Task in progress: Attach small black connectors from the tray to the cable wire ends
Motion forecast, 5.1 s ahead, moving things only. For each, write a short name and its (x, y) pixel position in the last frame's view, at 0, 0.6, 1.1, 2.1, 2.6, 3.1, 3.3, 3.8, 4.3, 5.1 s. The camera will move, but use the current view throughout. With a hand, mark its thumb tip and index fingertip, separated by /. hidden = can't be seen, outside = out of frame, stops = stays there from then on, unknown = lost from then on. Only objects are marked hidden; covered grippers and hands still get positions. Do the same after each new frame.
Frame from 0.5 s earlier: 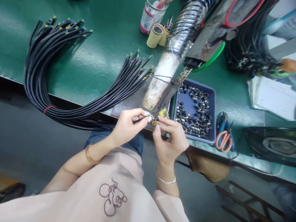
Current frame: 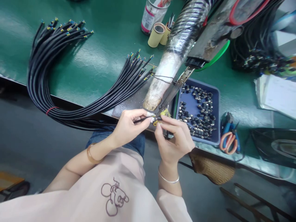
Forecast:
black cable with coloured wire ends: (139, 120) (140, 121) (139, 121) (140, 120) (141, 120) (138, 125) (137, 125) (148, 127) (143, 122) (146, 120)
small black connector: (158, 118) (157, 119) (157, 119) (158, 118) (158, 118) (158, 123) (159, 126) (159, 125) (158, 120) (159, 118)
left hand: (153, 120)/(153, 122) (152, 121)/(151, 123) (153, 121)/(152, 123) (157, 120)/(152, 123) (155, 120)/(152, 123) (151, 124)/(146, 131) (151, 126)/(149, 131) (149, 127)/(150, 130) (150, 121)/(150, 124) (151, 119)/(152, 122)
right hand: (157, 122)/(158, 126) (158, 124)/(157, 129) (156, 124)/(156, 129) (156, 120)/(156, 122) (155, 124)/(156, 128) (164, 128)/(164, 130) (166, 127)/(165, 125) (157, 126)/(156, 124) (160, 125)/(161, 126) (155, 123)/(156, 124)

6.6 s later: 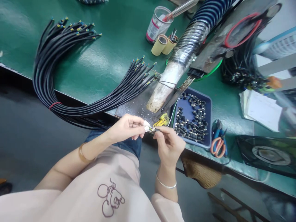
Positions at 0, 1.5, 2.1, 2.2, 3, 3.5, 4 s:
black cable with coloured wire ends: (141, 128) (139, 126) (142, 121) (142, 120) (141, 122) (142, 120) (143, 119)
small black connector: (154, 130) (157, 128) (159, 121) (160, 120) (158, 123) (159, 120) (159, 119)
left hand: (151, 131)/(148, 134) (151, 127)/(150, 130) (154, 120)/(152, 123) (154, 119)/(152, 123) (153, 122)/(150, 126) (155, 119)/(151, 123) (155, 119)/(152, 123)
right hand: (156, 131)/(153, 129) (156, 128)/(154, 129) (159, 126)/(160, 128) (158, 125)/(159, 128) (166, 124)/(162, 125) (162, 121)/(158, 122) (161, 121)/(158, 122)

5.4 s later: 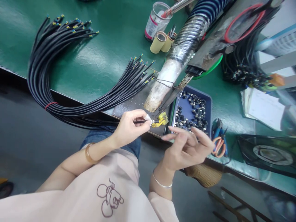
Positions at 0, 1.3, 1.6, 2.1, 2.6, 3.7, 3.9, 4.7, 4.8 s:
black cable with coloured wire ends: (139, 121) (140, 120) (139, 120) (139, 128) (134, 130) (129, 139) (117, 125) (135, 123) (137, 122)
small black connector: (156, 121) (158, 119) (158, 120) (156, 130) (153, 135) (145, 147) (135, 131) (153, 125) (154, 124)
thin silver solder wire: hidden (156, 123) hidden hidden hidden (181, 98) (177, 103) (176, 111) (172, 113)
left hand: (150, 123)/(147, 126) (152, 121)/(149, 125) (151, 121)/(148, 125) (150, 131)/(147, 134) (151, 135)/(146, 136) (139, 143)/(136, 148) (132, 132)/(127, 134) (148, 125)/(144, 128) (149, 124)/(145, 128)
right hand: (178, 131)/(183, 127) (156, 123)/(156, 126) (155, 124)/(156, 128) (173, 137)/(174, 136) unknown

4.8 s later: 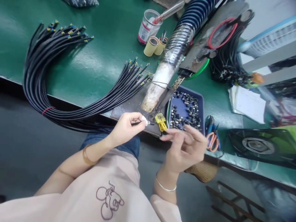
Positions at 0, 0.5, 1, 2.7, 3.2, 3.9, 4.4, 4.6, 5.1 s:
black cable with coloured wire ends: hidden hidden hidden (113, 105) (140, 131) (148, 136) (135, 124) (135, 127) (136, 131)
small black connector: hidden hidden hidden hidden (168, 128) (171, 130) (159, 132) (152, 124) (152, 127)
thin silver solder wire: (168, 112) (155, 123) (154, 124) (183, 94) hidden hidden hidden hidden hidden
left hand: (147, 123)/(144, 128) (149, 120)/(146, 124) (149, 120)/(147, 124) (124, 105)/(122, 104) (152, 133)/(153, 135) (160, 140)/(159, 139) (146, 125)/(139, 128) (150, 132)/(145, 132) (152, 134)/(147, 140)
right hand: (175, 130)/(178, 127) (155, 125)/(155, 129) (154, 127)/(155, 130) (181, 112)/(186, 117) (169, 130)/(172, 135) (174, 132)/(172, 135) (161, 136)/(159, 137) (152, 128)/(150, 128) (151, 131)/(151, 132)

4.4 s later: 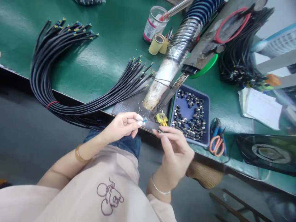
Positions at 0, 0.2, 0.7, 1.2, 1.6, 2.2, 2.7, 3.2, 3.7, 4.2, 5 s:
black cable with coloured wire ends: (135, 121) (134, 125) (135, 128) (143, 132) (136, 126) (137, 126) (140, 121) (140, 117) (139, 119) (139, 119) (135, 125)
small black connector: (160, 131) (152, 123) (152, 126) (154, 127) (152, 125) (154, 125) (154, 120) (155, 117) (155, 118) (153, 119) (153, 124)
left hand: (146, 123)/(139, 126) (150, 130)/(145, 131) (151, 132)/(146, 138) (150, 133)/(150, 137) (151, 128)/(142, 132) (151, 129)/(144, 132) (153, 124)/(147, 126) (157, 120)/(150, 121) (155, 120)/(150, 122) (158, 121)/(150, 122) (151, 127)/(143, 131)
right hand: (161, 135)/(159, 136) (153, 126)/(150, 127) (151, 130)/(151, 130) (154, 130)/(152, 132) (153, 131)/(151, 129) (157, 128)/(158, 131) (154, 124)/(154, 126) (154, 121)/(154, 123) (153, 121)/(153, 124) (152, 123)/(153, 125) (156, 127)/(158, 131)

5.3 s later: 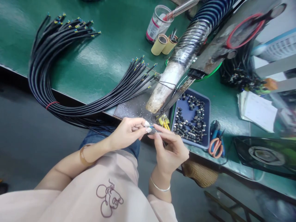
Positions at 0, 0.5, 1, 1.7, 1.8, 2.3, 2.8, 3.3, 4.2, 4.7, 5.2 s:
black cable with coloured wire ends: (138, 128) (140, 131) (139, 129) (139, 132) (139, 132) (138, 129) (139, 128) (139, 128) (140, 124) (140, 123) (141, 121)
small black connector: (154, 130) (155, 129) (153, 127) (156, 134) (156, 134) (156, 131) (156, 129) (157, 128) (157, 124) (157, 122) (159, 119)
left hand: (151, 130)/(146, 134) (154, 134)/(148, 137) (153, 130)/(146, 136) (153, 136)/(149, 137) (152, 135)/(148, 135) (151, 132)/(145, 135) (151, 131)/(147, 133) (151, 130)/(146, 133) (153, 125)/(148, 127) (153, 123)/(147, 126) (154, 121)/(150, 124)
right hand: (153, 133)/(154, 137) (163, 134)/(165, 138) (156, 137)/(156, 140) (161, 131)/(161, 135) (160, 131)/(161, 135) (174, 136)/(176, 139) (156, 132)/(157, 133) (155, 131)/(156, 134) (157, 127)/(158, 131) (157, 127)/(157, 130) (156, 125)/(157, 128)

